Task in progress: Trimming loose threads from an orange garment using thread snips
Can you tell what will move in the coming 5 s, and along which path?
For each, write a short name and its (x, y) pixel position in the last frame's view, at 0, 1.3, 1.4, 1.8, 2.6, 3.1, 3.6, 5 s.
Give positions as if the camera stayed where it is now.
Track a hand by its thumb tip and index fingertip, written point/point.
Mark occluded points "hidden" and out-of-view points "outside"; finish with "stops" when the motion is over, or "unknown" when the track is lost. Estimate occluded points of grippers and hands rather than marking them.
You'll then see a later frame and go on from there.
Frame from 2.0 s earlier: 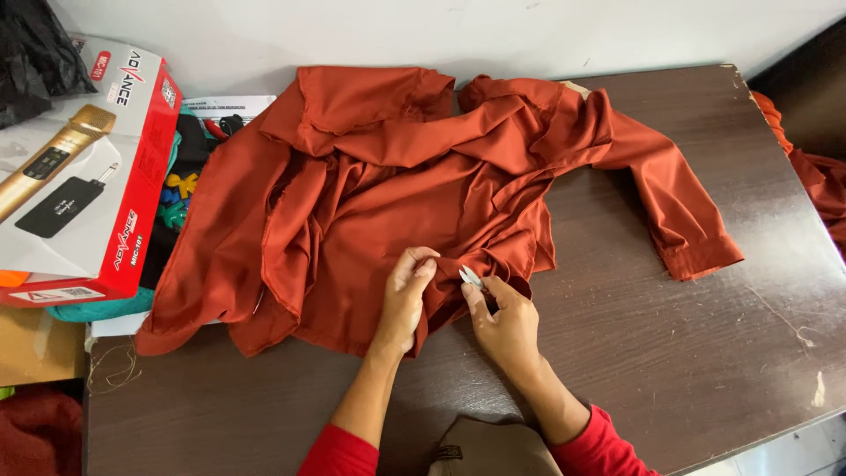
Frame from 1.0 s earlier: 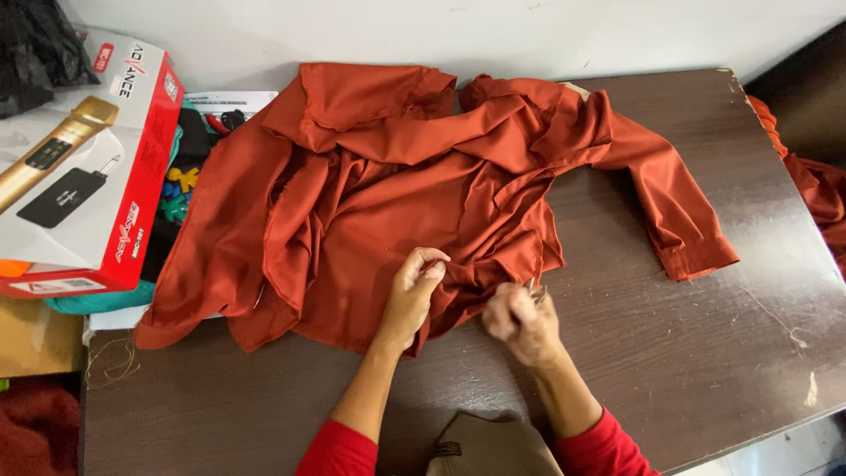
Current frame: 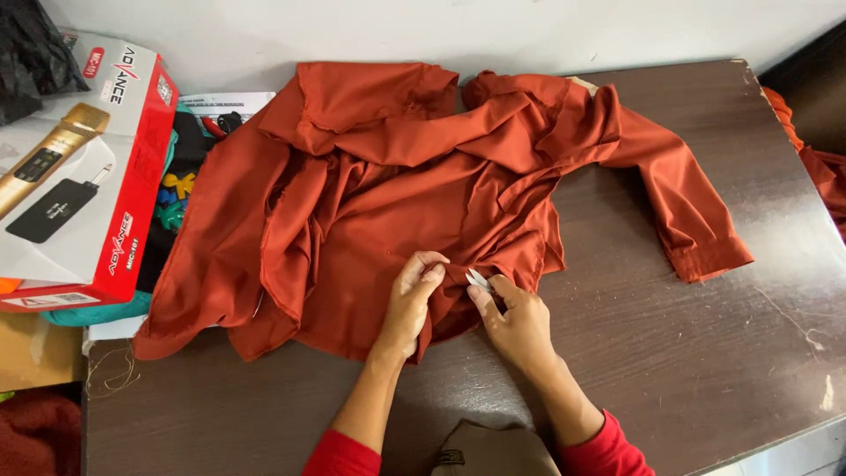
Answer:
orange long-sleeved garment: (407, 198) (405, 200) (406, 200) (405, 201) (458, 226) (451, 220) (467, 222) (474, 238)
metal thread snips: (481, 282) (506, 275) (514, 283) (590, 263) (673, 376) (637, 265) (581, 316) (399, 367)
left hand: (442, 271)/(448, 263) (443, 272)/(449, 263) (445, 273)/(452, 265) (450, 276)/(456, 269) (445, 397)/(446, 371) (293, 338)/(289, 309) (302, 342)/(298, 321) (374, 369)/(375, 368)
right hand: (474, 293)/(484, 292) (488, 280)/(495, 276) (482, 279)/(495, 262) (565, 246)/(544, 270) (655, 348)/(644, 333) (647, 275)/(635, 251) (589, 321)/(582, 287) (414, 379)/(412, 370)

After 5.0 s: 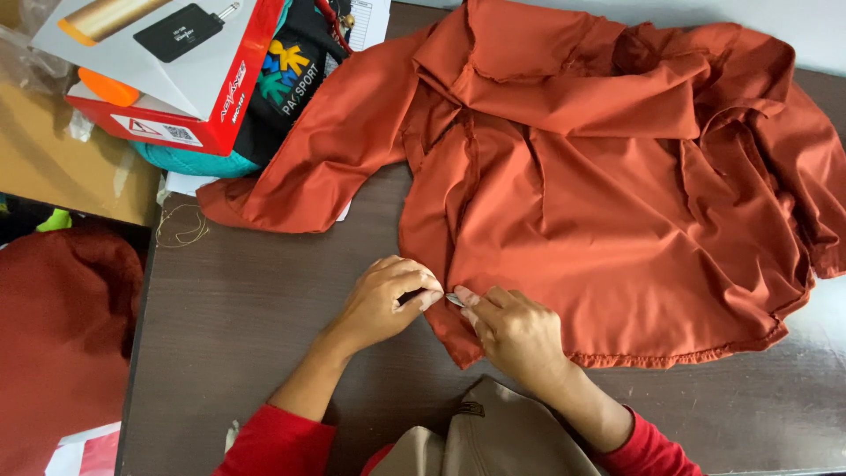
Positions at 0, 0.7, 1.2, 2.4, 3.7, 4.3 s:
orange long-sleeved garment: (582, 192) (581, 193) (582, 206) (576, 145) (506, 118) (534, 116)
metal thread snips: (459, 301) (598, 346) (734, 295) (721, 315) (621, 201) (583, 224)
left hand: (439, 295)/(439, 295) (444, 269)/(441, 244) (385, 175)/(378, 175) (471, 101)/(472, 42) (507, 214)/(492, 182) (574, 276)/(560, 224)
right hand: (472, 316)/(470, 307) (581, 354)/(587, 321) (708, 299)/(734, 303) (692, 308)/(697, 292) (595, 197)/(581, 198) (543, 232)/(547, 236)

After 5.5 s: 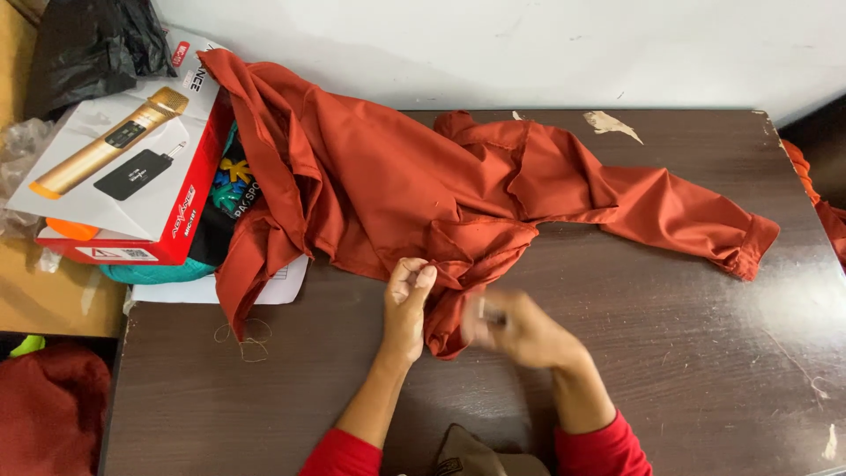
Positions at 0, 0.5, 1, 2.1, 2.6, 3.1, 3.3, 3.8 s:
metal thread snips: (489, 313) (484, 291) (492, 298) (503, 311) (511, 277) (438, 277) (467, 275) (494, 259)
left hand: (431, 268)/(428, 268) (460, 286)/(449, 279) (462, 295)/(460, 286) (486, 311)/(486, 301) (482, 305)/(484, 298) (379, 259)/(381, 249) (399, 262)/(411, 252) (368, 257)/(375, 244)
right hand: (469, 328)/(468, 334) (450, 296)/(455, 272) (462, 287)/(462, 290) (492, 321)/(497, 306) (483, 266)/(491, 253) (421, 288)/(421, 292) (453, 289)/(458, 295) (473, 259)/(466, 263)

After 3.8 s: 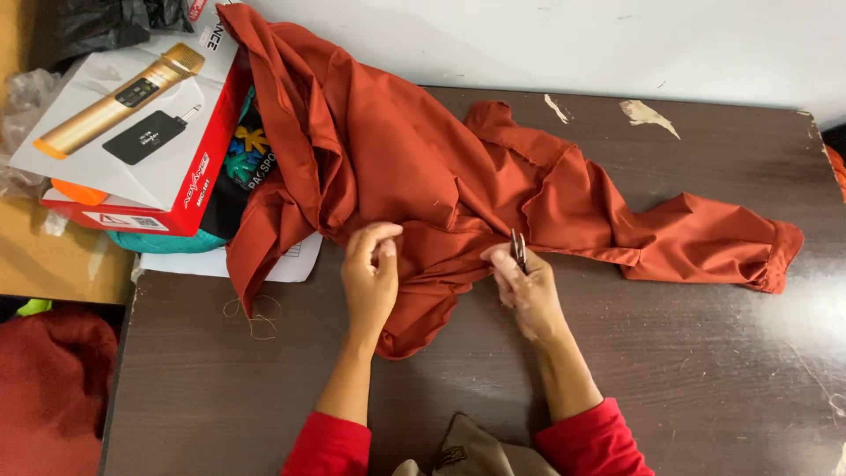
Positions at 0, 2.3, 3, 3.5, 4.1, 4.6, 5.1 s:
orange long-sleeved garment: (449, 192) (608, 290) (613, 231) (615, 216) (617, 198) (515, 161) (499, 181)
metal thread snips: (520, 253) hidden hidden hidden outside (772, 288) (650, 346)
left hand: (388, 241)/(397, 228) (522, 198)/(519, 180) (467, 63)/(466, 46) unknown
right hand: (498, 251)/(489, 254) outside (743, 354)/(758, 352) unknown

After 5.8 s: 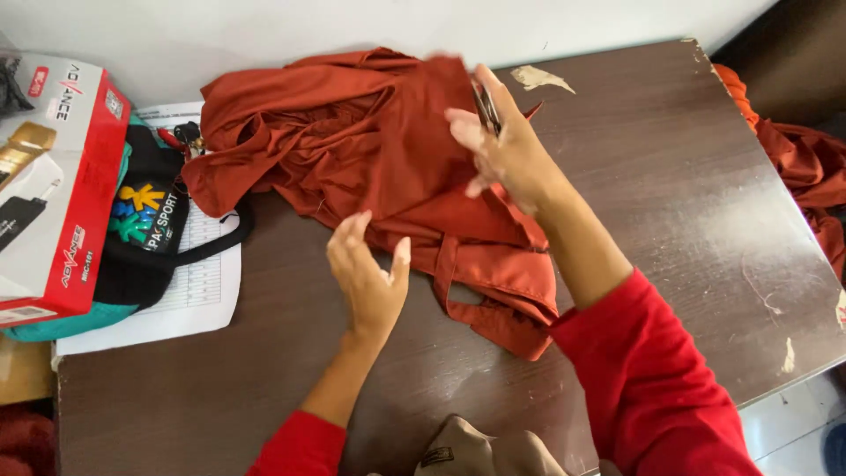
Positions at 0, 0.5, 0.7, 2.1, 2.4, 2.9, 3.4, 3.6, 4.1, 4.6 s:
orange long-sleeved garment: (390, 165) (389, 170) (385, 171) (393, 159) (388, 163) (381, 169) (364, 171) (371, 183) (360, 188) (371, 183)
metal thread snips: (486, 108) hidden hidden (462, 279) (432, 278) (411, 313) (428, 334) (430, 335) (367, 309) (375, 273)
left hand: (406, 241)/(374, 219) (391, 237)/(390, 237) (313, 227)/(317, 225) (338, 264)/(361, 251) (348, 289)/(320, 262) (375, 311)/(367, 300) (377, 316)/(377, 308) (381, 320)/(381, 316) (324, 283)/(330, 269) (317, 280)/(328, 266)
right hand: (458, 130)/(479, 76) (551, 169)/(549, 167) (487, 284)/(498, 259) (427, 286)/(444, 292) (400, 286)/(415, 285) (374, 313)/(377, 282) (399, 310)/(397, 306) (405, 307)/(403, 305) (346, 291)/(340, 295) (368, 283)/(372, 272)

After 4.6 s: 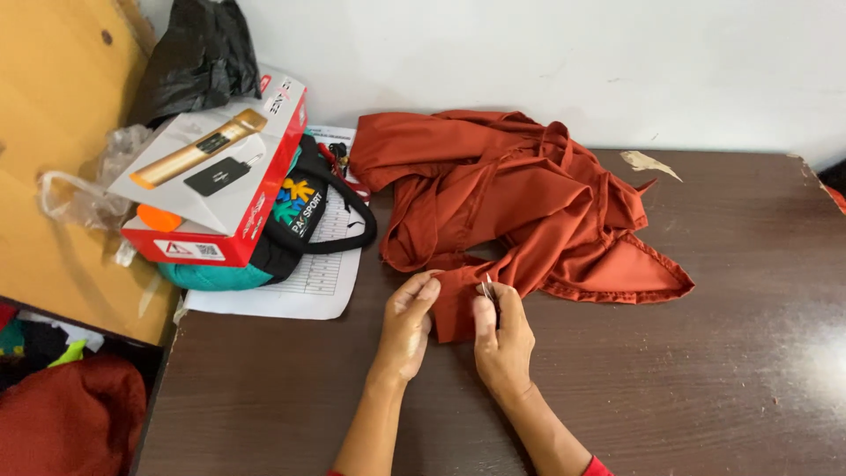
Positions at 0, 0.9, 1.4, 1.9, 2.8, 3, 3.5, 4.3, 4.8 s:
orange long-sleeved garment: (509, 205) (527, 211) stops
metal thread snips: (489, 292) (473, 291) (466, 294) (466, 297) (488, 309) (489, 317) (464, 294) (512, 287) (518, 292)
left hand: (438, 284)/(448, 274) (449, 288)/(461, 278) (456, 291)/(464, 279) (445, 284)/(450, 274) (466, 308)/(471, 290) (452, 297)/(456, 281) (453, 293)/(458, 277) (438, 288)/(444, 276) (459, 288)/(460, 276)
right hand: (483, 299)/(483, 293) (465, 298)/(472, 290) (456, 301)/(467, 292) (458, 304)/(467, 295) (464, 296)/(474, 286) (470, 301)/(469, 298) (456, 301)/(460, 297) (490, 279)/(482, 310) (485, 279)/(481, 281)

